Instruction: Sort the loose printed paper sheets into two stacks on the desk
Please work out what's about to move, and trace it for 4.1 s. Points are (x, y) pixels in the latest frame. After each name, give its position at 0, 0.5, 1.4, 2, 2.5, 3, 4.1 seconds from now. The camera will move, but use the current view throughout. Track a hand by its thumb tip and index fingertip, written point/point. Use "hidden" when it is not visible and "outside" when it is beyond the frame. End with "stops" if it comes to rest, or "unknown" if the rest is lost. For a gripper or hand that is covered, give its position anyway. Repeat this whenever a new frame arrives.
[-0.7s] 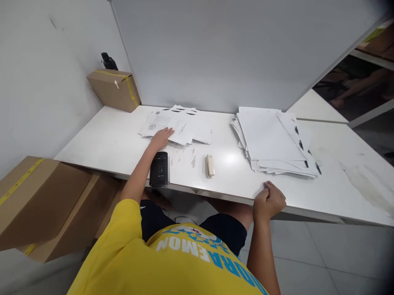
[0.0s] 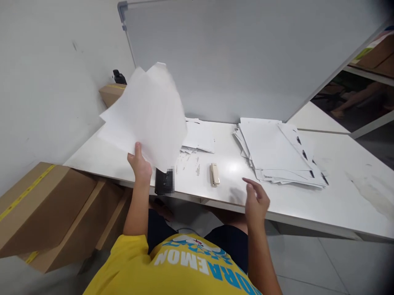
printed document with QR code and seal: (148, 116) (179, 172) (230, 178) (236, 189) (261, 214) (245, 221) (250, 211)
left hand: (138, 142)/(138, 143) (158, 167)/(157, 162) (187, 165)/(179, 153) (194, 169)/(189, 159) (202, 199)/(201, 196) (206, 216)/(210, 222) (204, 202)/(214, 202)
right hand: (248, 186)/(243, 181) (215, 176)/(201, 167) (273, 192)/(275, 191) (272, 193)/(271, 189) unknown

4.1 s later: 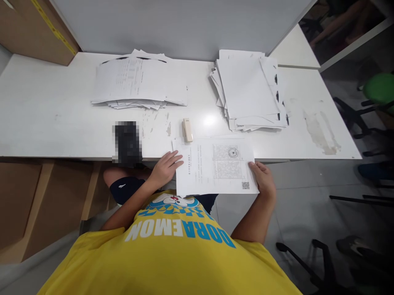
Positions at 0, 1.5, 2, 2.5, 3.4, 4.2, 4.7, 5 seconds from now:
printed document with QR code and seal: (215, 166) hidden (273, 79) (254, 91) (248, 94) stops
printed table form sheets with black edge marks: (139, 82) (139, 82) (139, 82) (137, 83) (155, 140) (151, 142) stops
left hand: (174, 166)/(184, 164) (179, 151)/(192, 139) (178, 151)/(192, 140) (151, 107)/(158, 91) (173, 157)/(172, 158) (168, 164)/(171, 156) (174, 170)/(174, 152) (170, 168)/(175, 154)

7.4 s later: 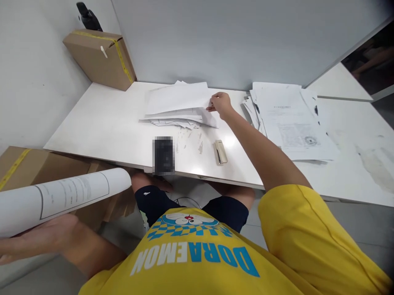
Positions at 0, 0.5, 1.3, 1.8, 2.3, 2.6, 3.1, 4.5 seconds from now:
printed table form sheets with black edge marks: (62, 197) (127, 186) (198, 175) (243, 164) (292, 179) (299, 185) (289, 176) (284, 171)
right hand: (208, 102)/(210, 99) (216, 123)/(212, 122) (241, 183)/(231, 182) (280, 186)/(274, 186) (327, 184)/(319, 178) (324, 186)/(321, 184) (319, 185)/(328, 183) (325, 190)/(324, 184)

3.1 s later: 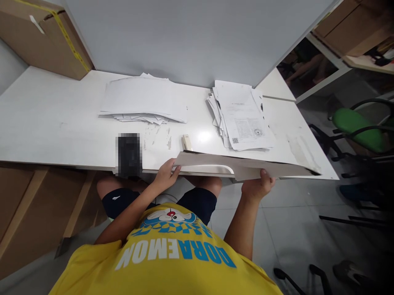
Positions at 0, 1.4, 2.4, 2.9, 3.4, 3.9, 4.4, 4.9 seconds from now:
printed table form sheets with black edge marks: (240, 166) (237, 161) (225, 187) (227, 184) (225, 182) (223, 182) (224, 180) (226, 180)
left hand: (180, 166)/(179, 163) (177, 167)/(180, 165) (186, 191)/(185, 195) (183, 187)/(179, 194) (183, 163)/(194, 151) (180, 160)/(193, 152) (178, 161)/(192, 154) (177, 162)/(190, 153)
right hand: (261, 171)/(267, 168) (264, 174)/(264, 169) (256, 186)/(257, 184) (258, 173)/(264, 172) (256, 171)/(263, 170) (254, 171)/(259, 169) (256, 169)/(256, 167) (263, 169)/(262, 167)

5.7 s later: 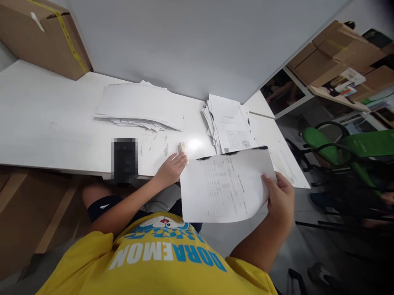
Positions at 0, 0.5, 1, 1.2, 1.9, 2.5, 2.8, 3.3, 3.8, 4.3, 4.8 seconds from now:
printed table form sheets with black edge marks: (225, 185) (242, 183) (266, 140) (249, 134) (237, 129) stops
white sheets with black smudged edges: (140, 104) (140, 104) (140, 104) (140, 104) (140, 104) (140, 104) (140, 104) (143, 104) (146, 78) (154, 154) (143, 172)
left hand: (178, 166)/(188, 161) (178, 166)/(190, 159) (185, 170)/(190, 159) (184, 169)/(190, 158) (184, 168)/(190, 159) (184, 170)/(190, 161) (167, 138)/(169, 127) (151, 119)/(155, 116) (129, 85)/(128, 93) (113, 153)/(116, 143) (98, 179)/(90, 172)
right hand: (263, 175)/(262, 171) (284, 179)/(284, 177) (272, 162)/(269, 161) (255, 152)/(256, 154) (242, 152)/(252, 152) (238, 152)/(246, 154) (231, 162)/(241, 158) (230, 162)/(235, 157) (231, 162)/(236, 157) (189, 173)/(183, 168) (177, 178)/(175, 178)

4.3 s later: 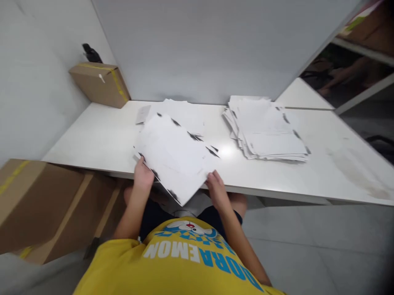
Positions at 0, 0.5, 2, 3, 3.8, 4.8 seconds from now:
white sheets with black smudged edges: (175, 156) (166, 171) (212, 160) (210, 159) (213, 156) (218, 167)
left hand: (144, 156)/(146, 148) (134, 176)/(129, 171) (173, 155)/(169, 153) (172, 156)/(168, 153) (175, 156)/(170, 154) (189, 173)/(186, 172)
right hand: (208, 172)/(204, 169) (198, 178)/(196, 178) (264, 169)/(263, 170) (254, 169)/(254, 170) (259, 172)/(258, 171) (274, 188)/(274, 188)

